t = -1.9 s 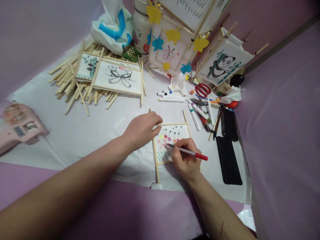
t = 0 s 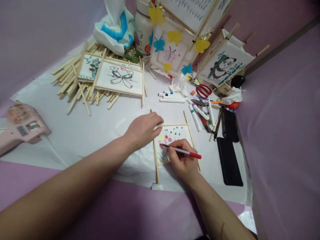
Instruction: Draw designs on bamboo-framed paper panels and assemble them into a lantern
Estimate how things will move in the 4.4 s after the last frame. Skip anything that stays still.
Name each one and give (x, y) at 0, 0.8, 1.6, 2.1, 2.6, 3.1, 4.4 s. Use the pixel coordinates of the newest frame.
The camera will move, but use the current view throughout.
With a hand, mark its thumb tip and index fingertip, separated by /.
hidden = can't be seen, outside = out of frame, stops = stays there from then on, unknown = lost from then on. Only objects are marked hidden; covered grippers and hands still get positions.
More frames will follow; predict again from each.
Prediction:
red pen: (181, 151) (181, 150) (185, 152) (182, 152) (183, 152) (183, 152) (193, 150)
right hand: (171, 148)/(171, 150) (171, 147)/(171, 151) (174, 147)/(175, 152) (172, 148)/(173, 152) (172, 148)/(174, 153) (173, 147)/(174, 153) (183, 146)/(179, 144)

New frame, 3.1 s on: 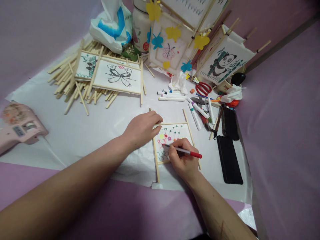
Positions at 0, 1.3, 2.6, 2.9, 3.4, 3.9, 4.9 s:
red pen: (182, 151) (192, 149) (184, 153) (186, 153) (182, 153) stops
right hand: (172, 146)/(173, 152) (182, 144)/(178, 143) (175, 149)/(171, 155) (175, 150)/(171, 154) (173, 150)/(169, 154) stops

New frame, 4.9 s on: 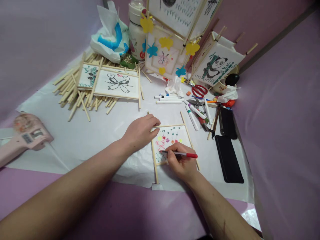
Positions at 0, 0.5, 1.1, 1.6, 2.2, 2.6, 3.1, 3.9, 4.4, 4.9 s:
red pen: (179, 153) (180, 153) (180, 153) (186, 151) (183, 150) (181, 150) (185, 150) stops
right hand: (171, 151)/(167, 156) (172, 151)/(168, 155) (172, 151)/(168, 156) (177, 149)/(173, 153) (174, 148)/(170, 152) (173, 148)/(169, 151) (176, 149)/(173, 154) (176, 148)/(173, 154) (175, 148)/(172, 152) (174, 148)/(171, 151)

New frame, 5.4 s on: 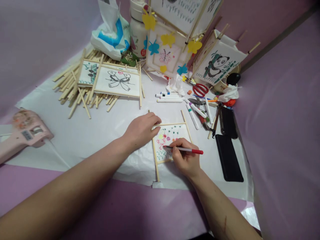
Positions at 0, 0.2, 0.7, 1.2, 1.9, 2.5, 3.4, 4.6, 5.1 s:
red pen: (183, 149) (183, 149) (184, 148) (187, 149) (186, 149) (187, 149) (193, 134) (218, 150) (203, 140)
bamboo-framed flower panel: (172, 142) (172, 142) (172, 142) (172, 142) (172, 143) (172, 142) (170, 141) (181, 129) (175, 116)
left hand: (158, 127)/(159, 124) (157, 127)/(159, 124) (158, 127)/(159, 124) (158, 127)/(159, 124) (158, 127)/(159, 125) (157, 127)/(159, 125) (151, 117)/(155, 112) (146, 134)/(137, 115) (148, 134)/(149, 125)
right hand: (175, 148)/(171, 149) (174, 148)/(171, 150) (175, 147)/(171, 149) (177, 148)/(175, 151) (176, 147)/(173, 151) (178, 147)/(175, 151) (192, 132)/(190, 130) (208, 136)/(219, 133) (195, 131)/(199, 127)

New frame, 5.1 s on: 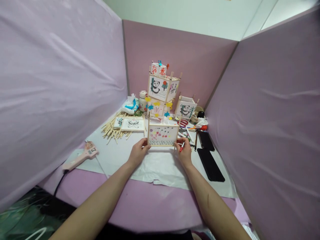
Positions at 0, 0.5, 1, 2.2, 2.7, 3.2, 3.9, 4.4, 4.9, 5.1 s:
red pen: (182, 147) (182, 147) (181, 147) (178, 148) (176, 151) (175, 151) (177, 149) (179, 148) (181, 148) (182, 147)
bamboo-framed flower panel: (163, 135) (163, 134) (162, 136) (161, 152) (161, 152) (160, 153) (159, 151) (161, 145) (161, 142) (161, 142)
left hand: (150, 146)/(150, 142) (149, 146)/(150, 141) (150, 144)/(149, 143) (151, 147)/(144, 156) (150, 149)/(145, 155) (149, 152)/(145, 156) (147, 149)/(145, 151) (149, 146)/(150, 140) (149, 145)/(147, 137) (149, 145)/(147, 138)
right hand: (175, 142)/(178, 140) (176, 142)/(179, 141) (176, 143)/(178, 140) (173, 146)/(174, 150) (173, 147)/(174, 150) (173, 148)/(174, 150) (175, 147)/(175, 148) (176, 144)/(176, 144) stops

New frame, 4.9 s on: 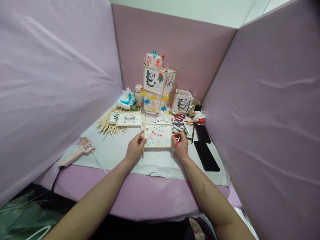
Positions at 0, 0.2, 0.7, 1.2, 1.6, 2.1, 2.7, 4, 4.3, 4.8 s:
bamboo-framed flower panel: (158, 136) (158, 136) (158, 137) (157, 137) (158, 138) (158, 140) (159, 142) (166, 144) (166, 147) (159, 139)
bamboo-framed butterfly panel: (129, 119) (129, 119) (129, 119) (129, 119) (129, 119) (129, 119) (129, 119) (137, 129) (134, 126) (142, 128)
left hand: (146, 139)/(144, 131) (145, 139)/(144, 133) (145, 140)/(144, 133) (144, 138)/(144, 134) (144, 139)/(143, 133) (147, 142)/(145, 134) (126, 129)/(121, 124) (129, 133)/(129, 129) (128, 135)/(127, 128) (137, 141)/(138, 128)

